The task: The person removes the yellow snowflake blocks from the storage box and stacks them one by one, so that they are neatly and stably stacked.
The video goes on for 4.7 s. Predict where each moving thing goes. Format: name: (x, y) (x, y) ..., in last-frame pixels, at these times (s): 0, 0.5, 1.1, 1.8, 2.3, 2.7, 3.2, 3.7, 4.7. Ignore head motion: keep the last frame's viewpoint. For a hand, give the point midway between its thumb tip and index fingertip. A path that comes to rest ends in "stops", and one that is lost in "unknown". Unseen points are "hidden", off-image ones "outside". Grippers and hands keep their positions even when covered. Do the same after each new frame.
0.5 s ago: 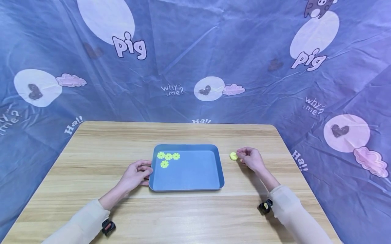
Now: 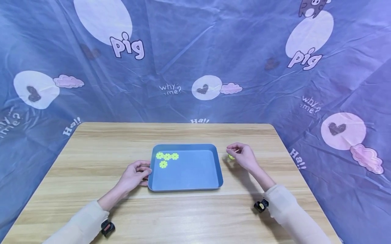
right hand: (232, 150) (214, 150) (191, 154) (178, 159) (178, 161) (178, 159) (178, 161) (178, 162) (181, 161)

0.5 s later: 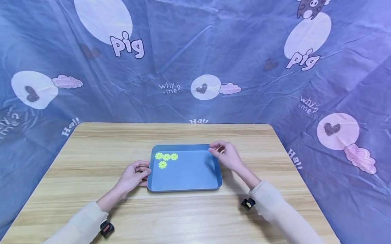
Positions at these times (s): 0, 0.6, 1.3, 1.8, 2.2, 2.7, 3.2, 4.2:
right hand: (213, 149) (190, 153) (177, 158) (177, 159) (177, 158) (177, 160) (177, 161) (180, 160)

